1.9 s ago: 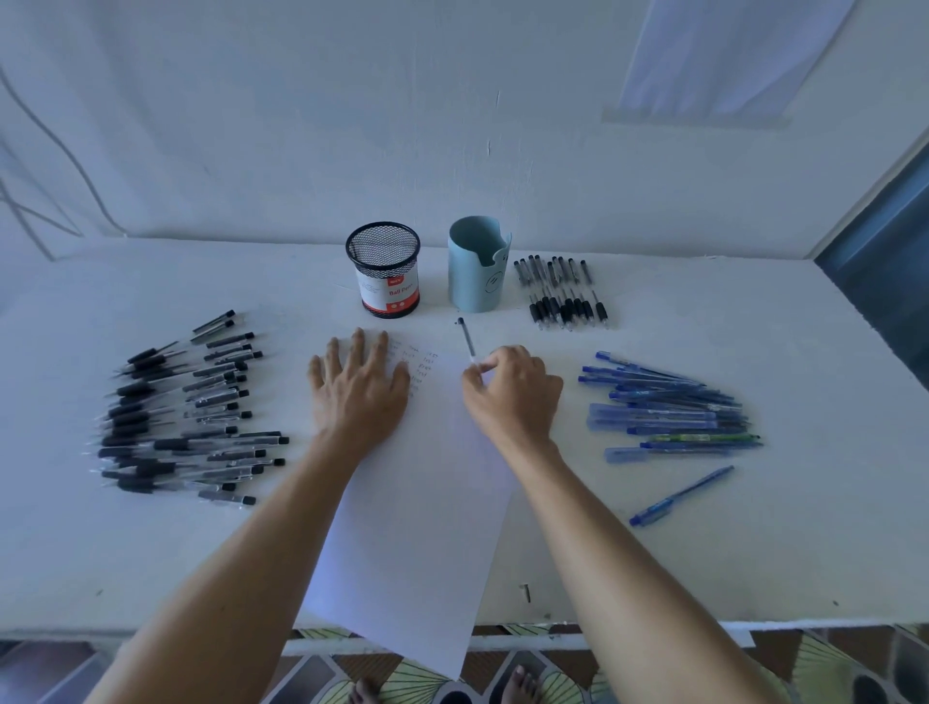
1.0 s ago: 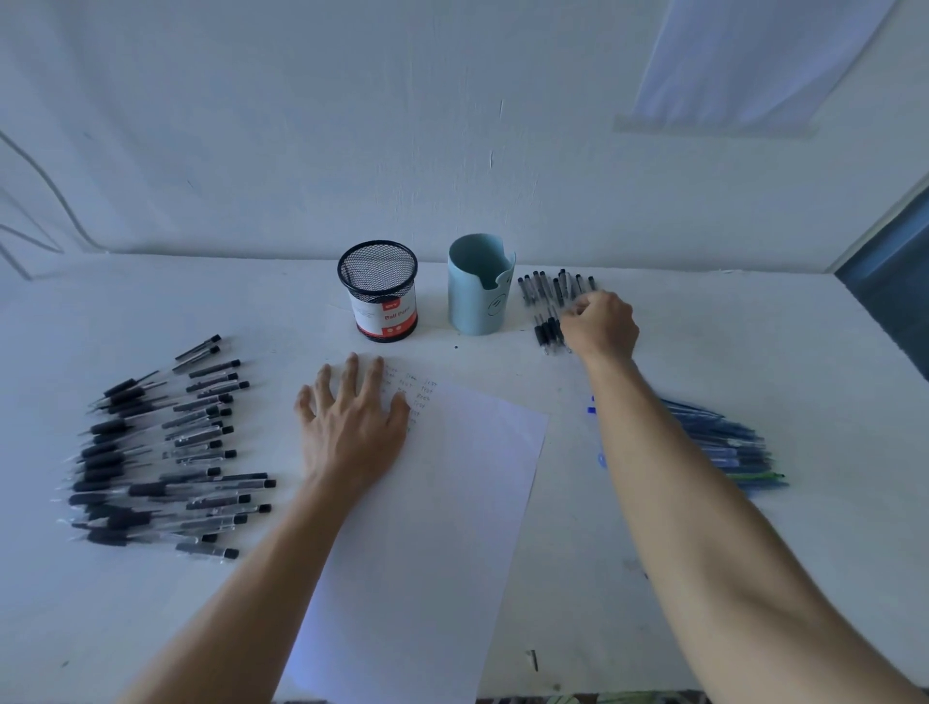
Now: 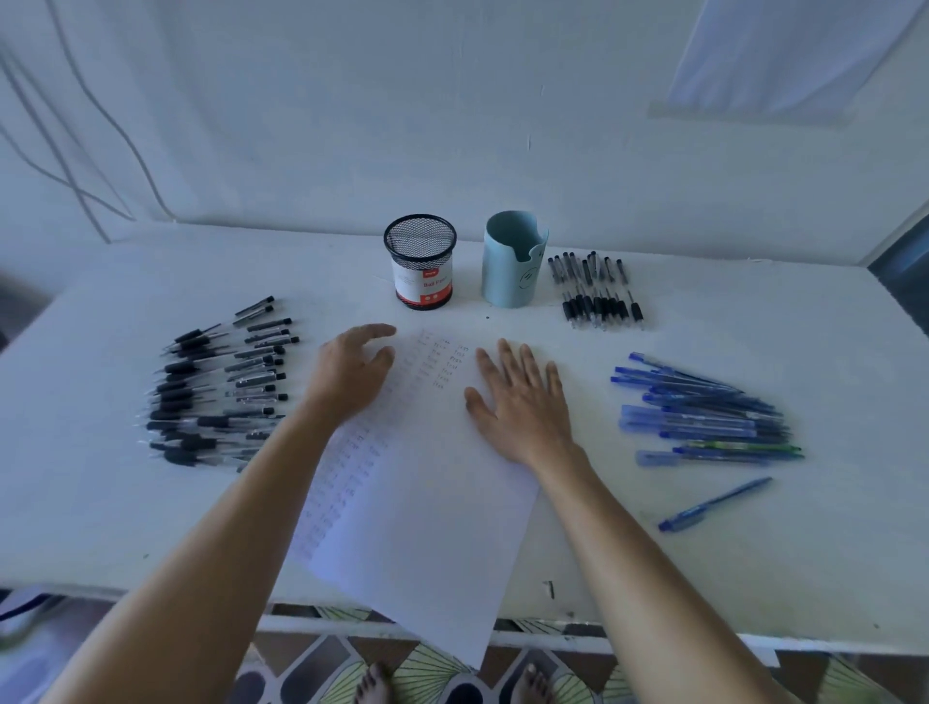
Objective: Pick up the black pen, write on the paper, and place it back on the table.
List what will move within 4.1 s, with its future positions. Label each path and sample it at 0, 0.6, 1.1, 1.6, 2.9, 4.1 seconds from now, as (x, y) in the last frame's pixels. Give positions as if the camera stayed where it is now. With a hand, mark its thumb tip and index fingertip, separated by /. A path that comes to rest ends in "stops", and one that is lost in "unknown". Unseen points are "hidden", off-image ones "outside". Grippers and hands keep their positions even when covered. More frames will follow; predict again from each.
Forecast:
black pen with clear barrel: hidden (246, 345) (365, 333) (392, 344) (401, 339) (406, 342)
left hand: (386, 348)/(393, 330) (301, 342)/(303, 332) (351, 263)/(385, 289) (401, 308)/(410, 286) (421, 366)/(401, 362) (426, 368)/(411, 360)

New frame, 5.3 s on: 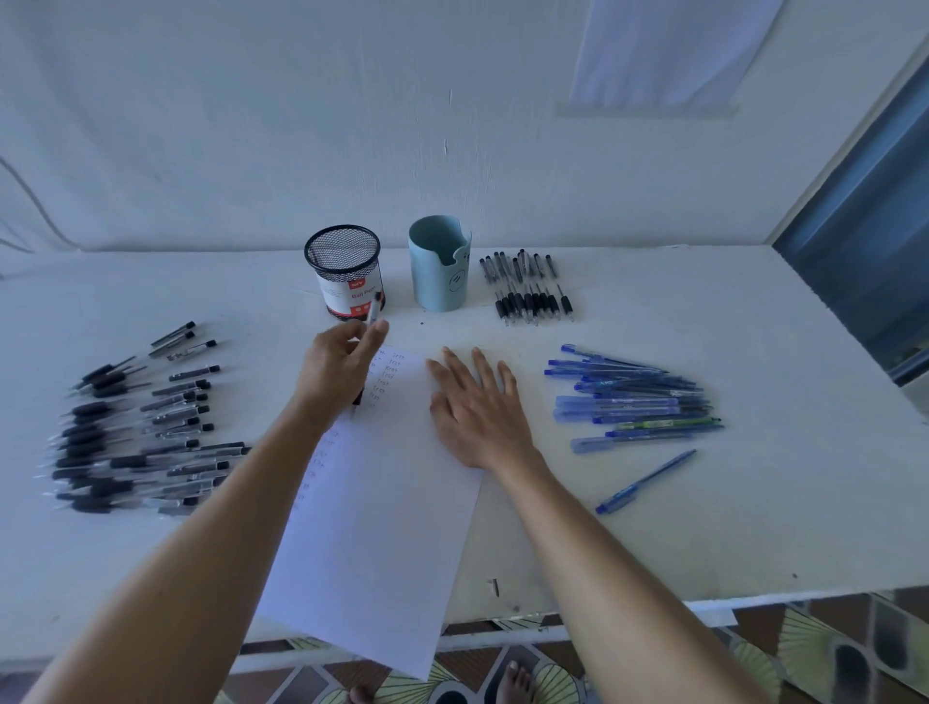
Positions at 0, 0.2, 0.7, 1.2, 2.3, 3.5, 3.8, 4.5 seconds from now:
black pen with clear barrel: (366, 353) (397, 376) (429, 392) (445, 366) (546, 282) hidden hidden hidden
black pen with clear barrel: hidden hidden hidden hidden hidden hidden (160, 387) (280, 369)
left hand: (383, 322)/(368, 358) (410, 354)/(389, 373) (379, 357)/(378, 336) (385, 369)/(371, 335) (386, 370)/(371, 337) (208, 389)/(208, 388) (219, 371)/(229, 367) (247, 297)/(279, 310)
right hand: (441, 390)/(434, 353) (448, 386)/(450, 349) (423, 383)/(452, 367) (459, 379)/(456, 371) (547, 283)/(558, 279) (411, 419)/(417, 367) stops

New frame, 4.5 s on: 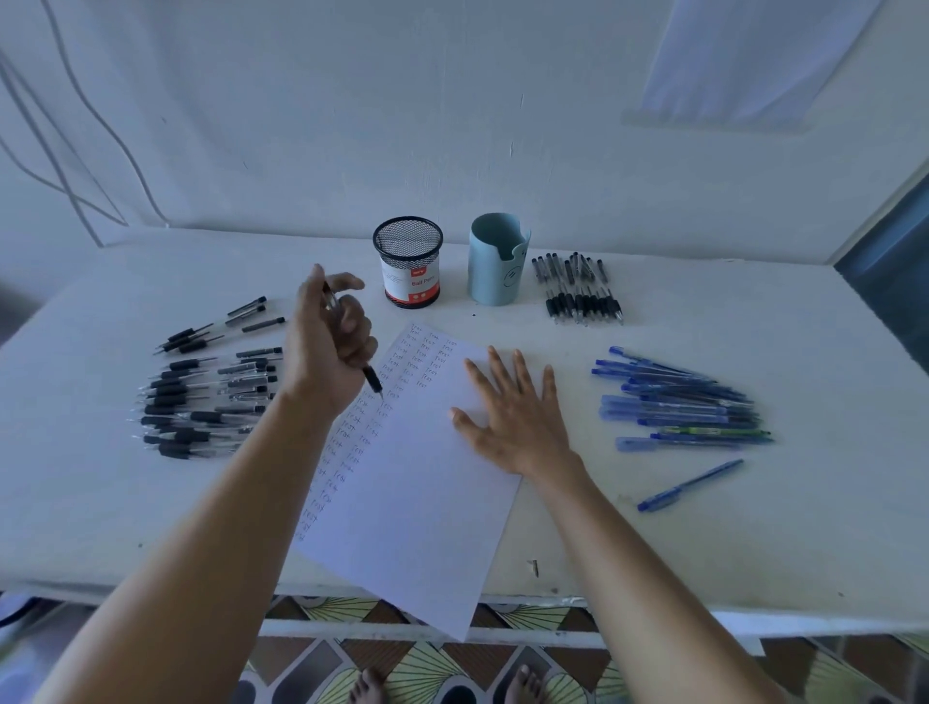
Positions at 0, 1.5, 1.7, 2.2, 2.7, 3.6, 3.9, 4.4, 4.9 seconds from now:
black pen with clear barrel: (351, 341) (389, 343) (387, 348) (367, 337) (394, 322) (379, 336) (385, 337) stops
left hand: (329, 272)/(357, 286) (438, 344)/(415, 347) (427, 344)/(416, 345) (397, 350)/(398, 345) (362, 280)/(378, 332) (411, 365)/(393, 363) (400, 367)/(390, 360) stops

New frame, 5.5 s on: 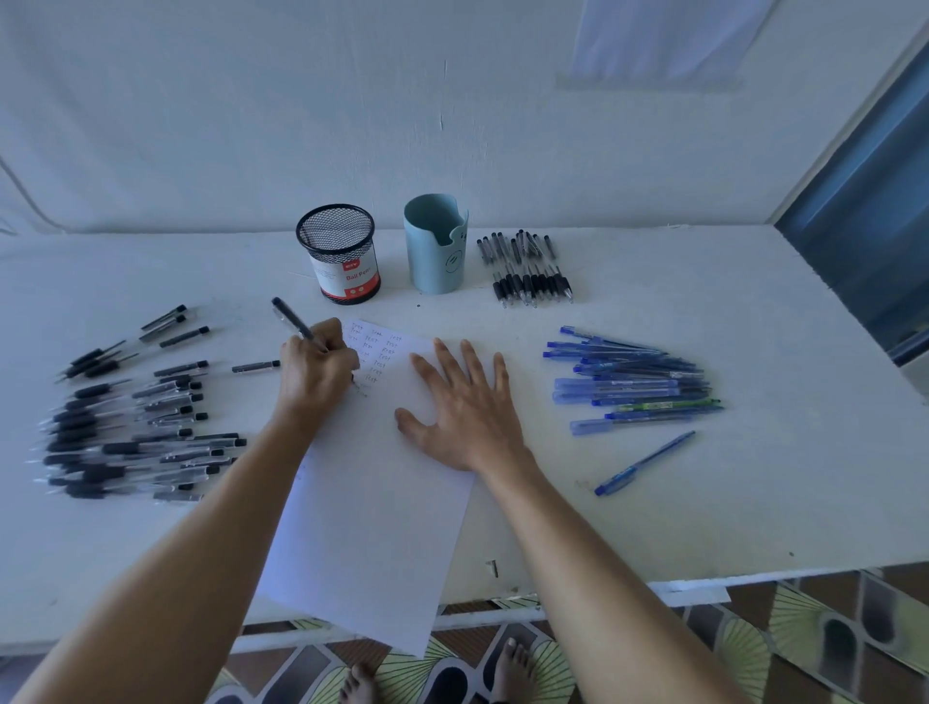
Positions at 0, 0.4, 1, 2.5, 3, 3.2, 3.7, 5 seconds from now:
black pen with clear barrel: (314, 340) (343, 332) (413, 345) (508, 307) (534, 257) (535, 260) hidden hidden
black pen with clear barrel: (269, 364) (269, 364) (269, 364) (269, 364) (269, 364) (269, 364) hidden (308, 325)
left hand: (348, 366)/(328, 364) (331, 297)/(353, 314) (419, 344)/(414, 349) (374, 351)/(370, 320) (377, 355)/(372, 327) (378, 356)/(373, 327) (293, 345)/(313, 309) (313, 290)/(376, 311)
right hand: (401, 408)/(419, 348) (418, 397)/(441, 344) (458, 386)/(469, 339) (497, 307)/(495, 311) (535, 261)/(535, 267) (535, 260)/(538, 269) (400, 387)/(414, 343) (406, 390)/(423, 339)

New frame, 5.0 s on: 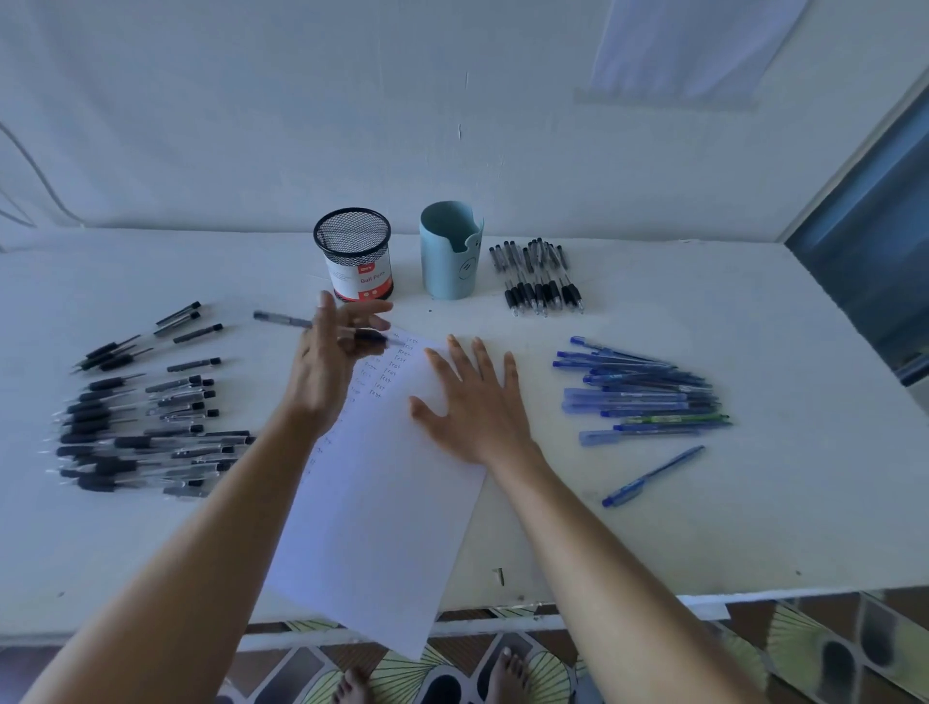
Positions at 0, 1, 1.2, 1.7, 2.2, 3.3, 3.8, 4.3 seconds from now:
black pen with clear barrel: (325, 327) (331, 347) (328, 350) (336, 353) (341, 356) (406, 349) (451, 370) (456, 355)
left hand: (330, 291)/(390, 314) (345, 379)/(335, 369) (347, 378)/(337, 368) (352, 378)/(346, 372) (359, 379)/(343, 372) (410, 345)/(403, 356) (403, 340)/(407, 327) (397, 352)/(381, 319)
right hand: (416, 394)/(434, 344) (414, 393)/(435, 343) (413, 395)/(434, 344) (413, 395)/(434, 344) (413, 395)/(434, 343) (465, 399)/(486, 354) (476, 369)/(483, 364) (462, 360)/(465, 364)

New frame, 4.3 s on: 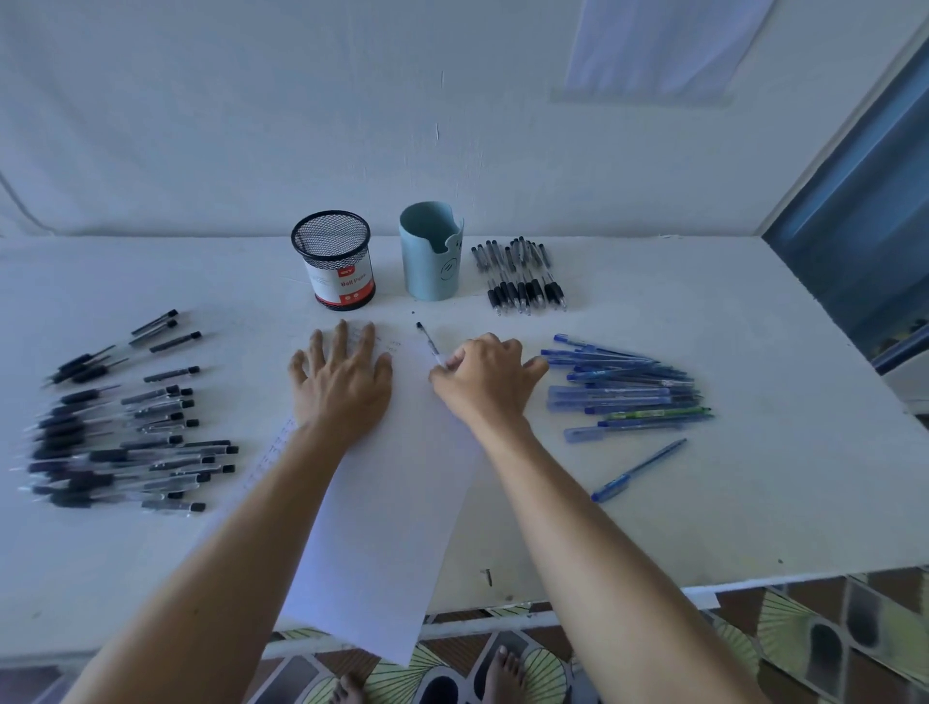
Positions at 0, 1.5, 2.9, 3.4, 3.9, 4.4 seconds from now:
black pen with clear barrel: (126, 385) (126, 385) (253, 342) (297, 374) (279, 358) (295, 365)
left hand: (380, 356)/(364, 322) (384, 354)/(359, 324) (242, 301)/(245, 301) (270, 310)/(303, 310) (279, 325)/(316, 300) (335, 380)/(318, 382)
right hand: (445, 362)/(449, 365) (498, 298)/(500, 281) (406, 398)/(416, 350) stops

